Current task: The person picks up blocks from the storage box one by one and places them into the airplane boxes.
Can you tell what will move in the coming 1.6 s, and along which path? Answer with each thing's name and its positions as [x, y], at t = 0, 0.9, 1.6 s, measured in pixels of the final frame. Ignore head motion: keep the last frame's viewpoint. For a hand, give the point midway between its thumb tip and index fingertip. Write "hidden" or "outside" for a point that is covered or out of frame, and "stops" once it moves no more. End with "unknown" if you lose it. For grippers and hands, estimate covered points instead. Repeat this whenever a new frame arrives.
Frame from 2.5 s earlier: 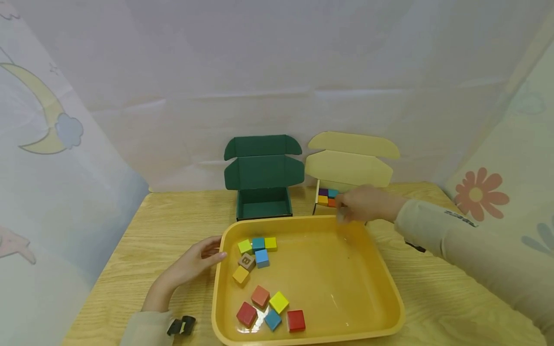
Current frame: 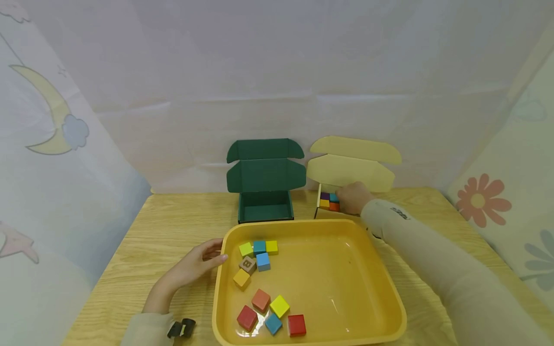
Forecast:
right hand: [350, 203] [349, 205] [343, 194]

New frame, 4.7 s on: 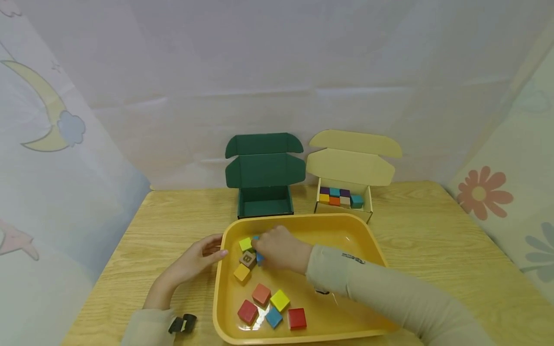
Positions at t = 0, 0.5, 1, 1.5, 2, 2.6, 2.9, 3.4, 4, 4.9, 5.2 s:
light blue block: [260, 259] [260, 260] [263, 261] [274, 262] [289, 264] [310, 252] [317, 247] [333, 229] [353, 203] stops
right hand: [264, 258] [266, 259] [268, 259] [280, 261] [297, 260] [318, 248] [326, 244] [339, 232] [359, 204] stops

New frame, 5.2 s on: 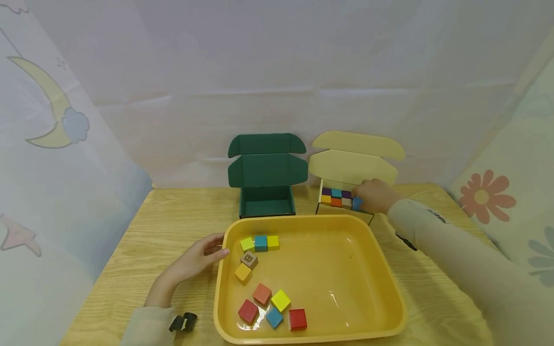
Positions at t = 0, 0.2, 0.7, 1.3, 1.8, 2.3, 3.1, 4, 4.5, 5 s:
left hand: [234, 244] [234, 244] [233, 244] [234, 244] [234, 243] [234, 244] [234, 244] [246, 235] [276, 251] [278, 283]
right hand: [363, 205] [363, 204] [365, 204] [362, 201] [367, 197] [373, 208] [384, 222] [377, 237] stops

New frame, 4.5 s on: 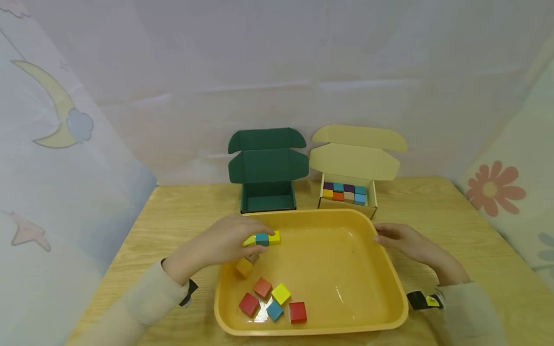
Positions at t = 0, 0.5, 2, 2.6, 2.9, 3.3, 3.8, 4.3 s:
orange block: [262, 287] [262, 287] [267, 280] [280, 247] [285, 228] [289, 203] [286, 190] [286, 189]
left hand: [275, 246] [277, 278] [269, 282] [285, 250] [293, 232] [297, 208] [294, 189] [293, 193]

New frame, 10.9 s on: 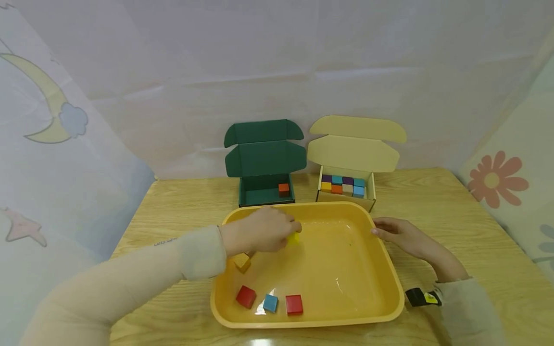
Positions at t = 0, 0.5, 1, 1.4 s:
yellow block: [294, 237] [289, 205] [278, 186] [274, 184]
left hand: [299, 236] [296, 207] [285, 187] [281, 185]

